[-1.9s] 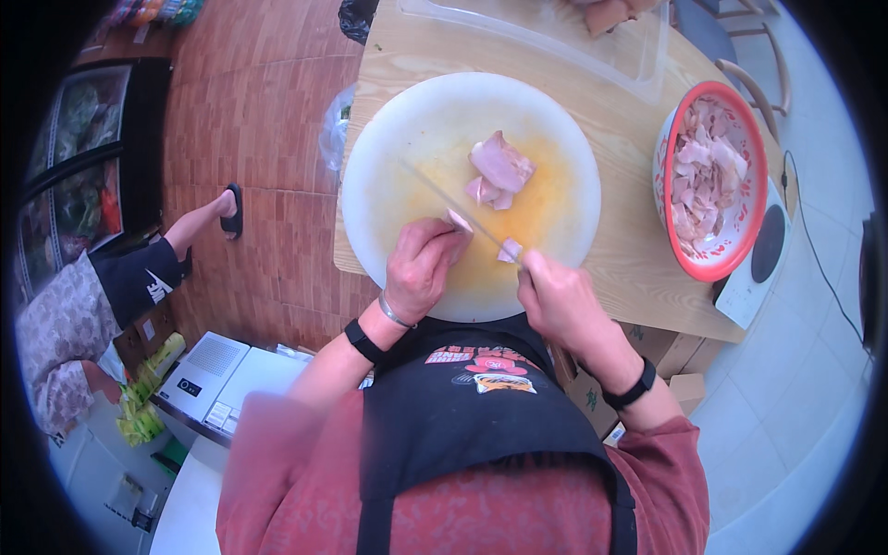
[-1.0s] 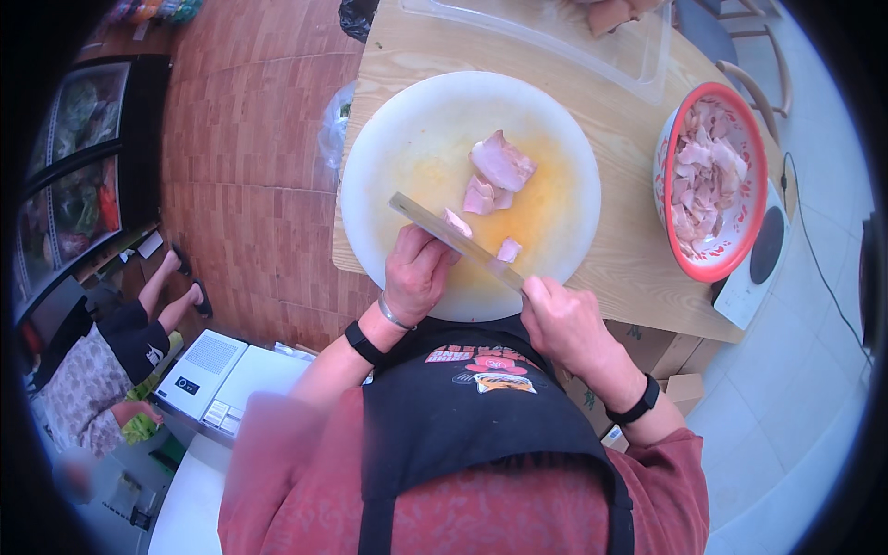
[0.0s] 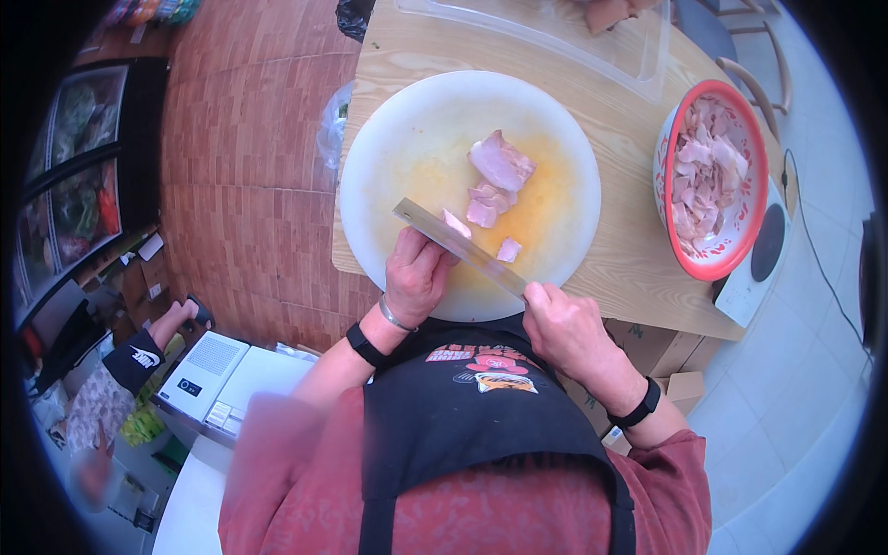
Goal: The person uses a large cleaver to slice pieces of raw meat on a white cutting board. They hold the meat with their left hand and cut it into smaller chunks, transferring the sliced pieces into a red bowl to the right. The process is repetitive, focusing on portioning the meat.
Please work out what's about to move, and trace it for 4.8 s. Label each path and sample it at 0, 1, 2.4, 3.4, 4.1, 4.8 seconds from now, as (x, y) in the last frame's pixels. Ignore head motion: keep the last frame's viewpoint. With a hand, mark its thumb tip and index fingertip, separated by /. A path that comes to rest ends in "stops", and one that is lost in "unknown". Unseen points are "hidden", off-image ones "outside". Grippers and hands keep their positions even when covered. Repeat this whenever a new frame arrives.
steel cleaver: (462, 247) (451, 240) (450, 243) (455, 233) (407, 201) (444, 245)
right hand: (529, 311)/(532, 303) (520, 298)/(521, 289) (527, 297)/(528, 290) (533, 287)/(537, 283) (488, 254)/(490, 245) (518, 298)/(522, 289)

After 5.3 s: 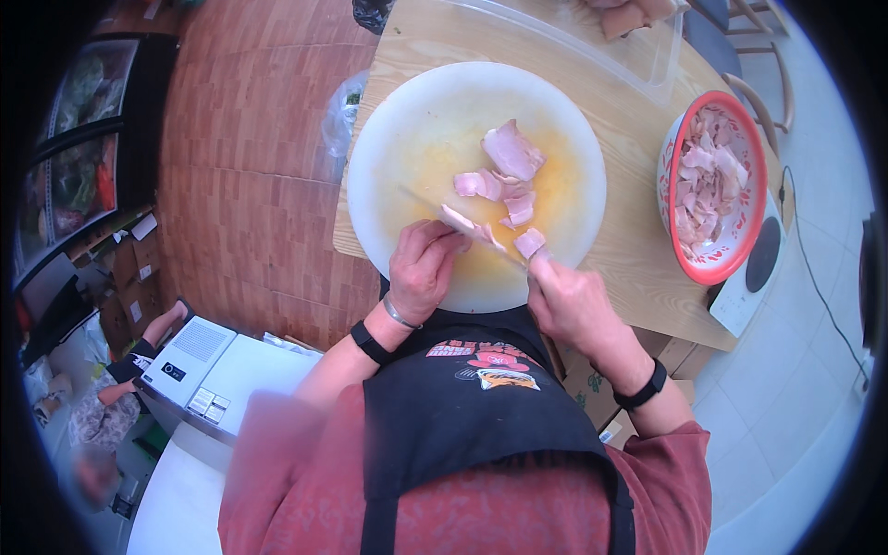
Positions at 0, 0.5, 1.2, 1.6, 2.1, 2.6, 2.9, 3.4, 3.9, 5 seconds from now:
steel cleaver: (463, 226) (426, 215) (456, 209) (466, 243) (443, 229) (453, 177) (468, 246) (421, 174) (461, 243) (443, 236)
right hand: (534, 283)/(537, 275) (508, 269)/(512, 261) (522, 268)/(525, 259) (537, 306)/(538, 297) (514, 296)/(515, 285) (500, 247)/(505, 242) (535, 308)/(537, 297) (489, 243)/(489, 231) (531, 304)/(534, 293) (521, 293)/(521, 283)

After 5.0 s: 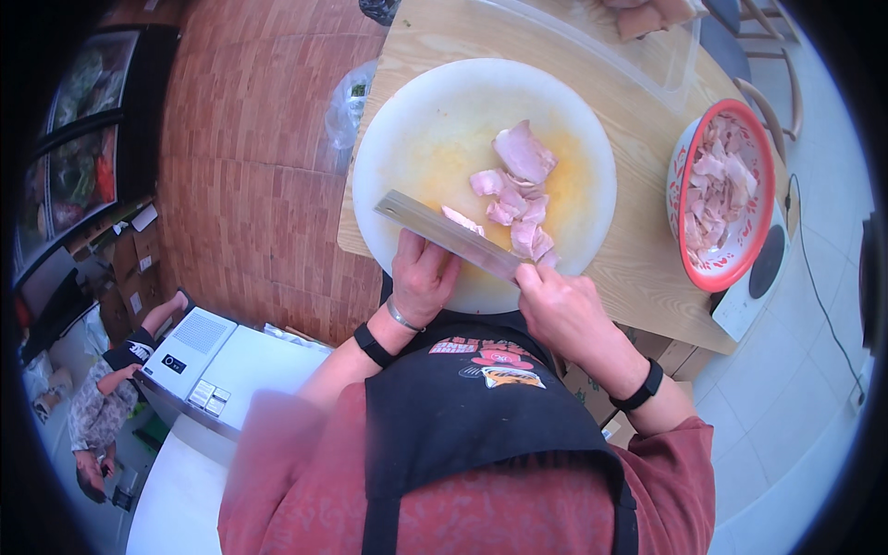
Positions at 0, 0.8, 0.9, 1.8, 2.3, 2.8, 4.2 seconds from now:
steel cleaver: (450, 236) (462, 216) (464, 243) (436, 178) (461, 243) (426, 218) (450, 189)
right hand: (527, 295)/(528, 285) (530, 279)/(528, 258) (540, 301)/(541, 288) (500, 239)/(505, 231) (535, 302)/(538, 291) (507, 270)/(509, 261) (510, 255)/(512, 245)

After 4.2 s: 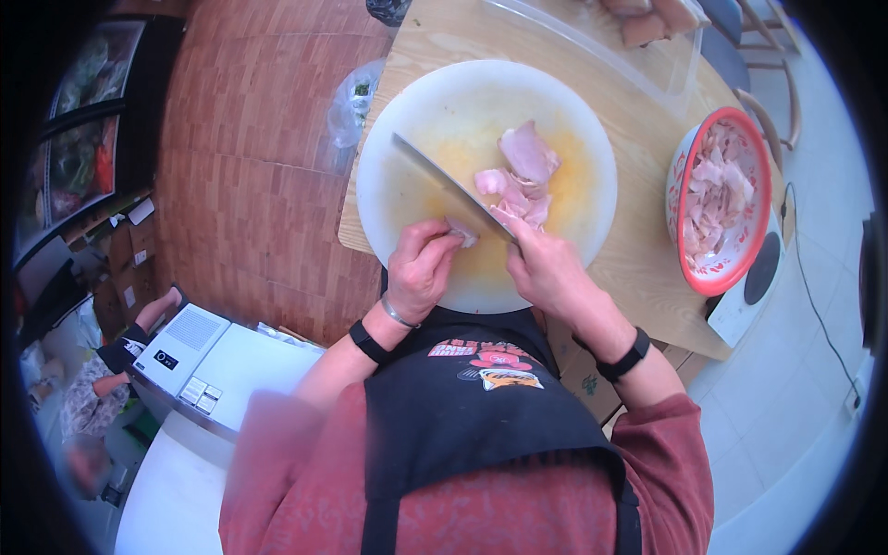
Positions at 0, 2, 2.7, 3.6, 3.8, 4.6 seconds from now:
steel cleaver: (454, 187) (468, 217) (423, 207) (476, 237) (471, 234) (457, 206)
right hand: (511, 255)/(514, 245) (532, 283)/(536, 273) (490, 263)/(495, 254) (544, 296)/(550, 286) (536, 293)/(540, 283) (514, 271)/(516, 261)

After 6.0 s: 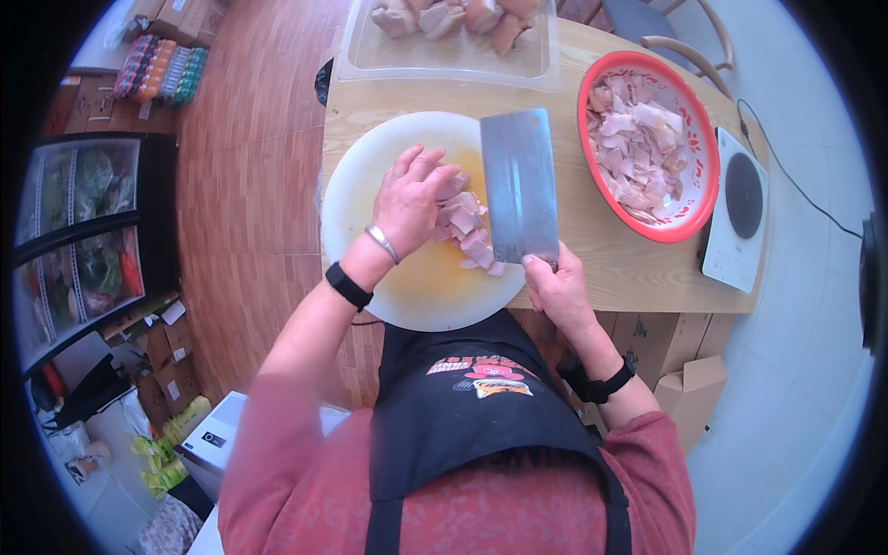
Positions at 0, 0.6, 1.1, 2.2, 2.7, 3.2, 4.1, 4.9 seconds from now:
steel cleaver: (520, 185) (455, 278) (443, 254) (410, 248) (427, 259) (402, 217) (419, 255) (402, 245)
thick chunk of pink meat: (450, 182) (364, 191) (405, 255) (413, 258) (412, 257) (413, 257) (413, 259) (419, 264)
left hand: (426, 192)/(452, 168) (381, 204)/(362, 167) (413, 265)/(389, 238) (404, 259)/(405, 247) (404, 261)/(404, 254) (404, 264)/(405, 257) (404, 264)/(402, 256) (409, 269)/(409, 260)
right hand: (527, 258)/(521, 248) (511, 320)/(513, 315) (503, 300)/(505, 294) (477, 285)/(477, 277) (496, 302)/(497, 292) (458, 262)/(459, 253) (488, 295)/(488, 286) (463, 282)/(462, 273)

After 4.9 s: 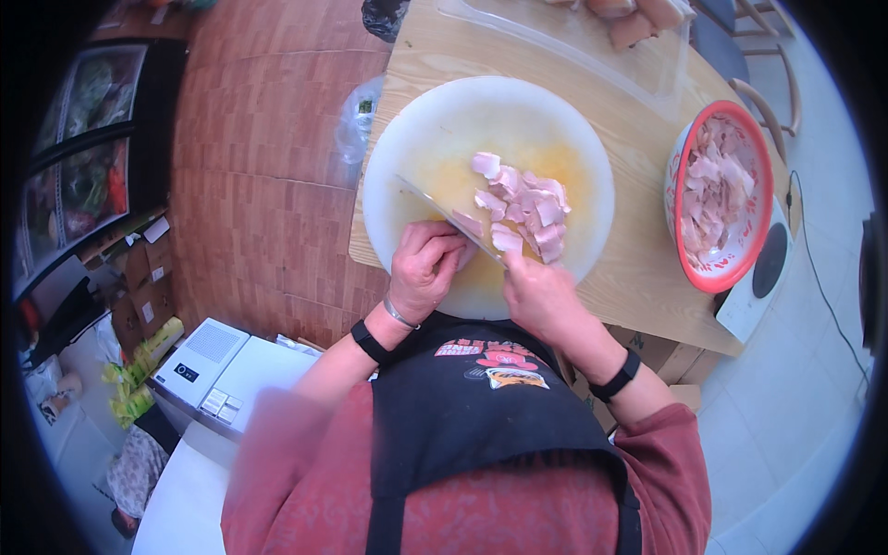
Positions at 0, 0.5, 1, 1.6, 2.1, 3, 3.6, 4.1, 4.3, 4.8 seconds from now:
steel cleaver: (451, 219) (467, 238) (462, 244) (473, 243) (436, 216) (470, 245) (472, 256) (471, 236) (477, 265) (461, 220)
right hand: (510, 277)/(512, 268) (536, 305)/(539, 298) (526, 313)/(529, 302) (532, 306)/(537, 299) (500, 273)/(505, 268) (531, 311)/(536, 302) (529, 321)/(533, 308) (531, 301)/(536, 292) (539, 328)/(544, 320) (520, 278)/(524, 272)

